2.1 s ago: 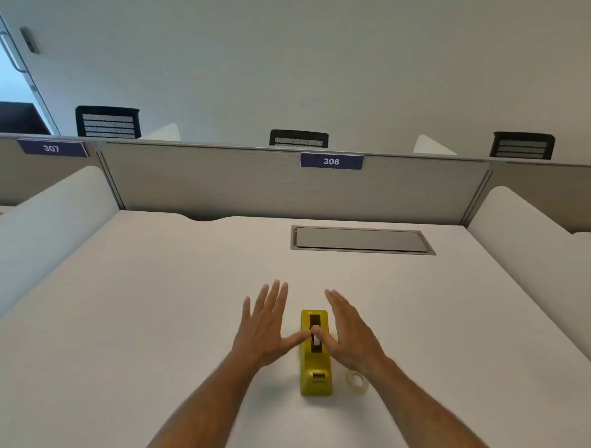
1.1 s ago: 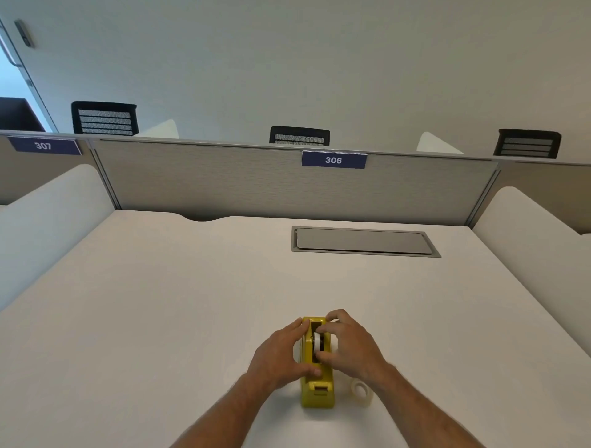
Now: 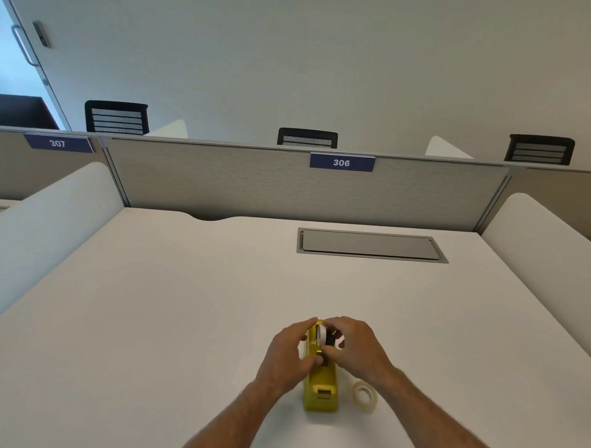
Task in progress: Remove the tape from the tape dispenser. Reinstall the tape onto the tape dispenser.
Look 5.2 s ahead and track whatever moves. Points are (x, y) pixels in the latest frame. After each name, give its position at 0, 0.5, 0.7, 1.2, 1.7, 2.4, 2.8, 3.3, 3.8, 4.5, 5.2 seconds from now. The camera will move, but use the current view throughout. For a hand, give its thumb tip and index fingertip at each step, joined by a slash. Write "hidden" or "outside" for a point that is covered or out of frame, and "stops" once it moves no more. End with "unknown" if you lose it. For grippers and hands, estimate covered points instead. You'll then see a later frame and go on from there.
thin white tape roll: (321, 334) (321, 331) (322, 332) (322, 325) (349, 320) (358, 354) (357, 357) (357, 358) hidden hidden hidden
thicker beige tape roll: (365, 396) (365, 396) (365, 396) (365, 396) (365, 396) (365, 396) (365, 396) (361, 392) (348, 342) (334, 335) (329, 341)
black dispenser spindle: (329, 336) (325, 333) (328, 335) (312, 333) (313, 327) (309, 327) (310, 330) (310, 334) (319, 336) (326, 336) (323, 341)
left hand: (322, 356)/(315, 316) (318, 343)/(323, 313) (324, 349)/(327, 316) (321, 338)/(320, 311) (325, 333)/(316, 315) (304, 328)/(307, 316) (308, 329)/(307, 320) (308, 332)/(307, 323) (317, 333)/(316, 323) (324, 335)/(326, 324) (324, 344)/(329, 329)
right hand: (320, 348)/(317, 326) (317, 346)/(321, 318) (319, 347)/(320, 324) (316, 335)/(327, 327) (330, 323)/(347, 329) (348, 363)/(351, 341) (351, 365)/(354, 350) (351, 406)/(344, 374) (340, 349)/(344, 329) (329, 347)/(330, 322) (325, 358)/(325, 330)

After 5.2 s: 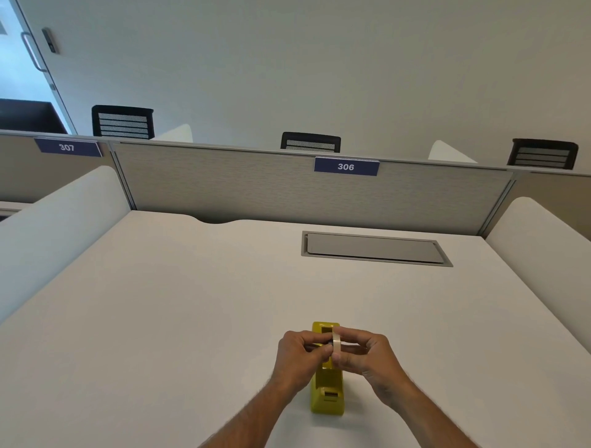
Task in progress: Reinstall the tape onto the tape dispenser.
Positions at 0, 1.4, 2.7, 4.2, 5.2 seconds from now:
left hand: (331, 346)/(335, 331) (317, 343)/(321, 328) (323, 342)/(324, 308) (332, 357)/(328, 332) (335, 357)/(330, 332)
right hand: (332, 360)/(332, 332) (335, 351)/(332, 338) (337, 345)/(334, 330) (329, 351)/(324, 342) (327, 349)/(322, 342)

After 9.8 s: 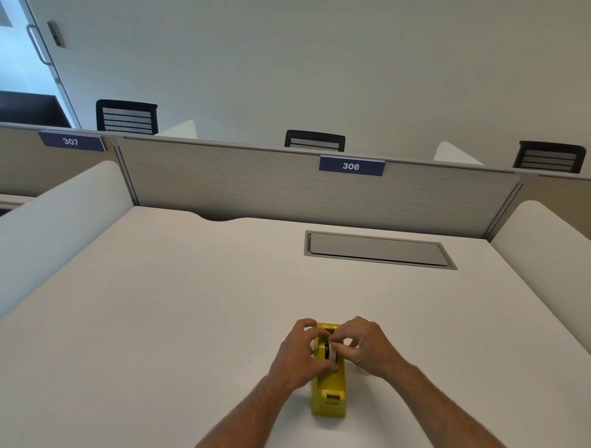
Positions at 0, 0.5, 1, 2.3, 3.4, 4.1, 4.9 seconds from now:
right hand: (332, 347)/(329, 342) (332, 356)/(325, 342) (332, 345)/(327, 341) (331, 351)/(327, 343) (332, 347)/(326, 339) (334, 363)/(335, 360) (335, 340)/(337, 340)

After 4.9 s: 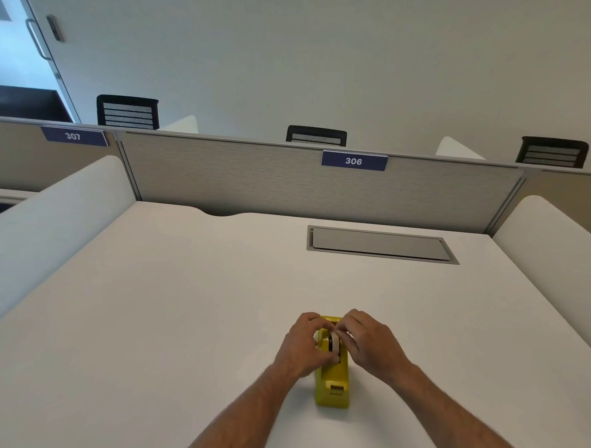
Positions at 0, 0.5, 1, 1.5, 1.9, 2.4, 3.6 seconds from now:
left hand: (342, 360)/(335, 330) (341, 361)/(334, 325) (333, 376)/(326, 315) stops
right hand: (339, 332)/(341, 333) (339, 329)/(341, 331) (342, 359)/(341, 354) (337, 375)/(339, 372) (335, 394)/(339, 391) (337, 399)/(338, 396) (333, 404)/(342, 400)

